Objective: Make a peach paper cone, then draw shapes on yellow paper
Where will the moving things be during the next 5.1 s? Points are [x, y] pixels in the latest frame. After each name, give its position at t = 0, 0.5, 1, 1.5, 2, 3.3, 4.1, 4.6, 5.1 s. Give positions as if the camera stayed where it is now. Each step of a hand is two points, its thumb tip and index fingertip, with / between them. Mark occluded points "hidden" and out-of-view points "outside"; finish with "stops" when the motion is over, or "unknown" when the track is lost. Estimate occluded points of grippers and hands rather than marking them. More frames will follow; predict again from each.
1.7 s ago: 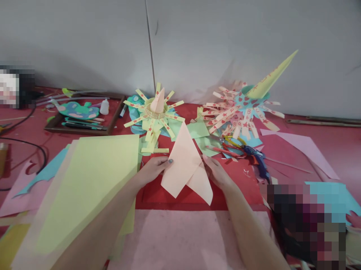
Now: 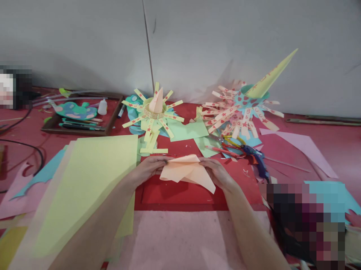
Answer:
folded peach paper: [187, 170] [186, 180] [182, 180] [181, 179] [180, 180] [185, 165] [185, 160] stops
right hand: [200, 162]/[197, 160] [200, 163]/[193, 161] [198, 160]/[192, 160] [192, 165]/[188, 159] [192, 166]/[187, 164] [195, 164]/[191, 163] [197, 160]/[193, 158] [198, 161]/[196, 159] [198, 161]/[196, 159]

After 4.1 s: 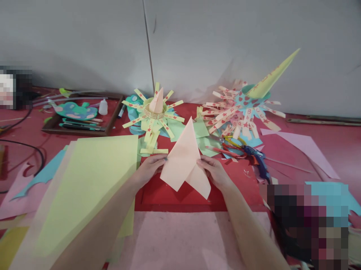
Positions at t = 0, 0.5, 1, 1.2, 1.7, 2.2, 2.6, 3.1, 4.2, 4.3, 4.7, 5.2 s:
folded peach paper: [186, 161] [186, 164] [186, 162] [186, 163] [186, 173] [186, 178] [185, 180] [172, 189] [193, 165] [191, 165] [189, 168] [188, 165]
left hand: [167, 159]/[173, 156] [168, 160]/[174, 158] [167, 160]/[173, 156] [168, 160]/[173, 157] [166, 160]/[173, 158] [173, 163]/[171, 163] [175, 164]/[174, 157] [186, 166]/[196, 156] [181, 176]/[171, 161] [179, 177]/[171, 160] [174, 176]/[166, 159] [197, 200]/[194, 176]
right hand: [198, 161]/[193, 158] [198, 162]/[196, 160] [199, 162]/[196, 160] [198, 162]/[196, 160] [199, 163]/[195, 159] [199, 163]/[194, 162] [199, 162]/[192, 159] [185, 188]/[185, 190] [206, 177]/[210, 165] [206, 177]/[215, 163] [202, 176]/[207, 161] [202, 174]/[209, 158]

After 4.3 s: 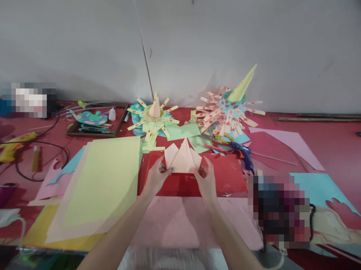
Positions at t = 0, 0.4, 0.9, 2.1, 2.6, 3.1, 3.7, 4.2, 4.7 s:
left hand: [173, 167]/[167, 155] [169, 167]/[163, 154] [189, 187]/[187, 168] [184, 191]/[184, 174] [181, 189]/[184, 174] stops
right hand: [194, 167]/[204, 156] [192, 167]/[197, 155] [192, 165]/[199, 153] [185, 184]/[186, 168] [185, 186]/[186, 169] unknown

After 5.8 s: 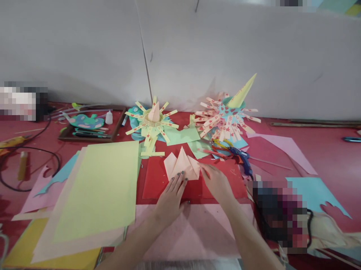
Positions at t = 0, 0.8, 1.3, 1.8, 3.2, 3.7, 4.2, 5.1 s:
red and yellow scissors: [220, 146] [220, 146] [220, 146] [220, 146] [228, 153] [217, 159] [218, 159] [221, 159]
blue glue gun: [243, 157] [241, 157] [252, 153] [244, 150] [248, 154] stops
left hand: [184, 198]/[187, 179] [187, 198]/[186, 179] [187, 198]/[187, 179] [187, 199]/[187, 179] [187, 200]/[187, 180] [187, 200]/[187, 179] [167, 179]/[171, 174] [176, 179]/[176, 177]
right hand: [203, 170]/[197, 165] [244, 164]/[242, 167] [251, 161]/[252, 166] [243, 151]/[243, 151] [232, 163]/[231, 155] [206, 159]/[208, 169] unknown

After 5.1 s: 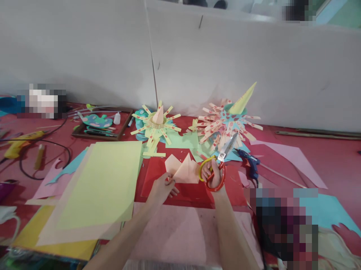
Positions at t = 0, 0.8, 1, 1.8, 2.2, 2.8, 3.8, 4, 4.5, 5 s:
folded peach paper: [183, 170] [186, 167] [186, 168] [185, 158] [179, 159] [171, 157] [180, 154] [178, 152] [171, 122] [163, 116]
red and yellow scissors: [218, 163] [210, 162] [210, 164] [205, 162] [200, 167] [193, 175] [203, 164] [201, 165] [184, 167] [177, 175]
left hand: [174, 180]/[175, 178] [173, 171]/[177, 169] [174, 170]/[176, 167] [178, 167]/[175, 152] [185, 179]/[183, 168] [172, 165]/[169, 157] [176, 166]/[173, 160] [172, 163]/[171, 162] [163, 135]/[166, 135] [156, 129]/[157, 128]
right hand: [212, 159]/[209, 168] [197, 162]/[200, 163] [194, 164]/[204, 167] [194, 164]/[201, 165] unknown

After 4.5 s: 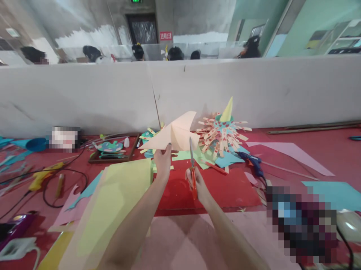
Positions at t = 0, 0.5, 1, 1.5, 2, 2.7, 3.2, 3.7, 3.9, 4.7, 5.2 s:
folded peach paper: [175, 135] [169, 130] [177, 135] [188, 139] stops
red and yellow scissors: [193, 172] [188, 181] [189, 179] [193, 176] stops
left hand: [171, 144]/[173, 145] [165, 139]/[166, 140] [173, 143]/[173, 143] [180, 147]/[180, 149] stops
right hand: [190, 171]/[191, 173] [181, 181]/[184, 185] [183, 180]/[182, 183] [188, 176]/[182, 179] [189, 177]/[182, 176] [189, 177]/[183, 177] [191, 175]/[183, 178] [190, 175]/[185, 181] [190, 175]/[186, 182] [190, 176]/[187, 184] [190, 177]/[191, 187]

